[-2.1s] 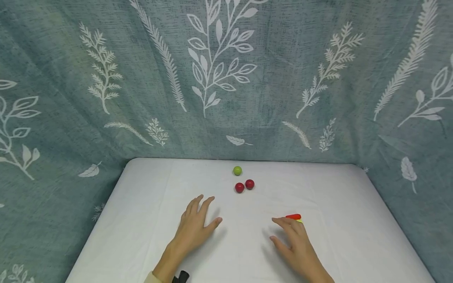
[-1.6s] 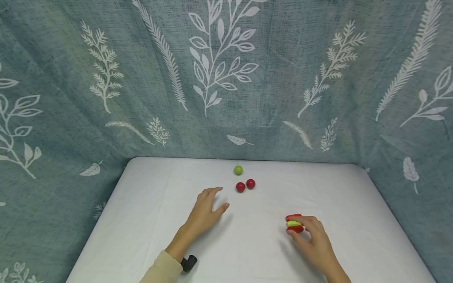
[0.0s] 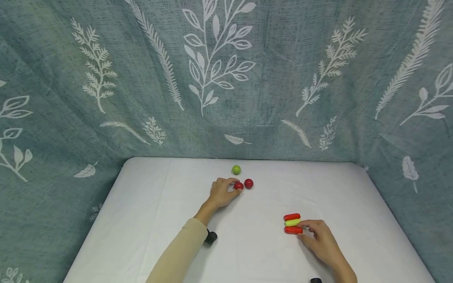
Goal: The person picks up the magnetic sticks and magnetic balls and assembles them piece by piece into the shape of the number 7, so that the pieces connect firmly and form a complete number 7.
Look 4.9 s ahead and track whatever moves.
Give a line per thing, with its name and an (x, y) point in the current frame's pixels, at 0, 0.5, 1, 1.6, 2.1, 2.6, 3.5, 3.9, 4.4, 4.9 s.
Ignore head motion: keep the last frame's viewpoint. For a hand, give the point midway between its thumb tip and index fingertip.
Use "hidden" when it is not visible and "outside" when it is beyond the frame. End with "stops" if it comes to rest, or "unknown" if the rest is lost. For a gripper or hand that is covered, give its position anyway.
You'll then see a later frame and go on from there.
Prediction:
red magnetic ball: (239, 186) (240, 186) (239, 186) (234, 189) (228, 197) (217, 202) (200, 208) stops
red magnetic stick: (294, 230) (294, 230) (294, 231) (290, 229) (277, 225) (256, 219) (231, 206) (224, 205) (216, 205) (213, 208)
left hand: (245, 184) (245, 184) (245, 184) (241, 186) (235, 194) (225, 199) (208, 204) stops
right hand: (301, 227) (301, 228) (301, 228) (297, 227) (284, 223) (264, 218) (241, 205) (233, 204) (226, 204) (223, 205)

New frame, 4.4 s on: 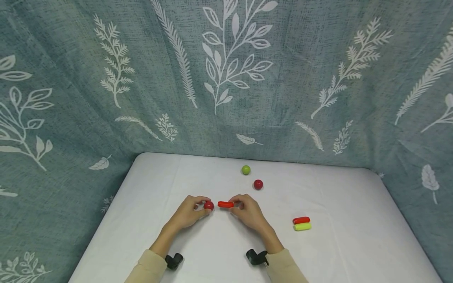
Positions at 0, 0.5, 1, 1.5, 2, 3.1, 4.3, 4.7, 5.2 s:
right hand: (235, 204) (232, 205) (231, 205) (231, 205) (232, 204) (254, 195) (263, 181) stops

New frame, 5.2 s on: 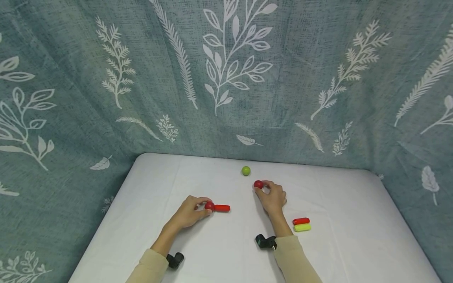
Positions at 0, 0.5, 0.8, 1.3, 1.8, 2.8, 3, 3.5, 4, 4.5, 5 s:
red magnetic ball: (258, 185) (258, 186) (256, 188) (251, 195) (245, 200) (236, 209) stops
right hand: (263, 183) (263, 184) (261, 187) (255, 193) (249, 197) (241, 207) (240, 207) (239, 208) (240, 208) (243, 206) (251, 208)

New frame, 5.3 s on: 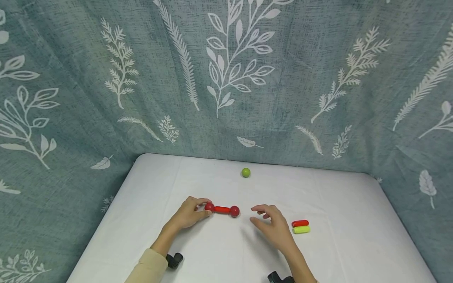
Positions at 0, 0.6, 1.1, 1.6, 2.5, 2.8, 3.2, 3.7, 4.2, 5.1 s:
yellow-green magnetic stick: (302, 230) (302, 230) (302, 230) (302, 230) (301, 229) (302, 231) (301, 230) (292, 232) (269, 234) (228, 236)
right hand: (256, 211) (273, 216) (293, 217) (303, 219) (305, 226) (304, 228) (305, 228) (294, 229) (273, 232) (233, 233)

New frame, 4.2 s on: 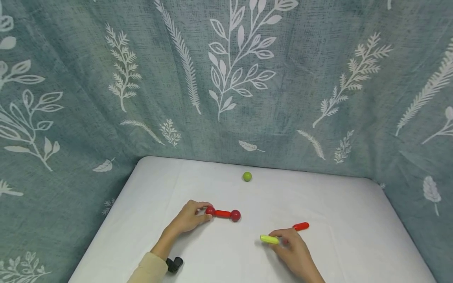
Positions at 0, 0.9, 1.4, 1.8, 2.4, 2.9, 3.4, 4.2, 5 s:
yellow-green magnetic stick: (270, 239) (228, 240) (214, 245) (213, 248) stops
right hand: (274, 237) (234, 237) (221, 242) (219, 244) (219, 245) (219, 245) (228, 239) (266, 236) (300, 229)

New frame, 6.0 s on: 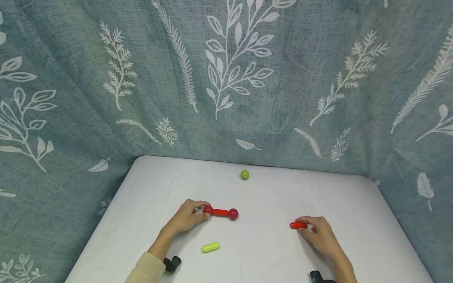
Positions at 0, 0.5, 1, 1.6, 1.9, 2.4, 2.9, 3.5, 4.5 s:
red magnetic stick: (299, 226) (299, 225) (297, 225) (283, 224) (277, 223) (266, 223) (259, 223) (246, 224) (236, 228)
right hand: (299, 222) (300, 222) (297, 222) (285, 221) (279, 220) (269, 220) (263, 220) (250, 222) (241, 226)

